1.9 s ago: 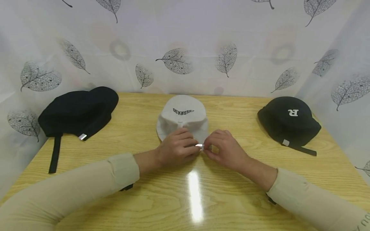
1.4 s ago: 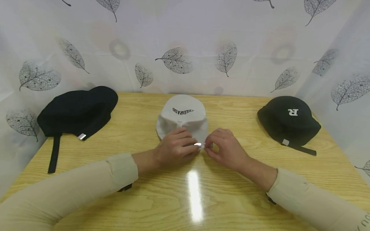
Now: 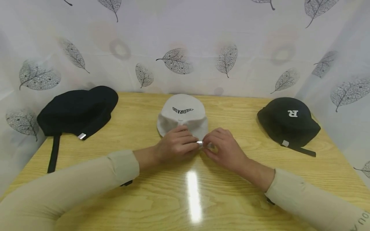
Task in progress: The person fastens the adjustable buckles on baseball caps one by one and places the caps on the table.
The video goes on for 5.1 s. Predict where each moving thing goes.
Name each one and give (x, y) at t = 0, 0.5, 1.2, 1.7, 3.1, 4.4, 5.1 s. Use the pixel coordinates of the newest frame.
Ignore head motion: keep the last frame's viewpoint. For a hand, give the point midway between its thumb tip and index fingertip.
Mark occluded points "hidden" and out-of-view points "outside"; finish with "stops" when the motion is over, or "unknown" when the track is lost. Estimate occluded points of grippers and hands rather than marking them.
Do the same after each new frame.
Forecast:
left hand: (199, 147) (199, 146) (198, 146) (198, 146) (197, 145) (197, 142) (190, 140)
right hand: (203, 149) (204, 148) (206, 147) (207, 146) (213, 146) stops

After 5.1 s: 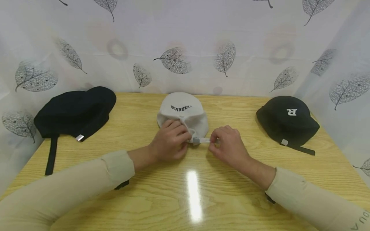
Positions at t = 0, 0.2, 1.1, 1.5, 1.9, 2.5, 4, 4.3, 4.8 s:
left hand: (188, 140) (188, 138) (195, 142) (199, 145) stops
right hand: (214, 144) (213, 145) (206, 144) (202, 148) (200, 150) (200, 149) (214, 146) (203, 148) (196, 145)

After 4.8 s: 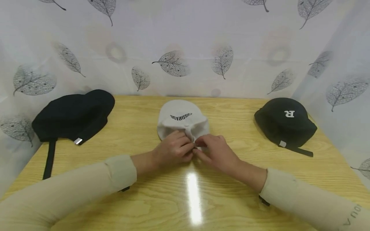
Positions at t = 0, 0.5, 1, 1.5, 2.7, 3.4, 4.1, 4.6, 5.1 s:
white baseball cap with COLORADO lettering: (183, 123) (182, 123) (183, 123) (183, 124) (182, 124) (180, 124) (194, 123) (215, 122) (234, 120)
left hand: (195, 148) (194, 149) (195, 150) (195, 150) (173, 144) (147, 130) (124, 127) (106, 128) (99, 132)
right hand: (195, 148) (194, 151) (195, 151) (196, 151) (191, 139) (190, 130) (207, 131) (227, 130) (247, 131)

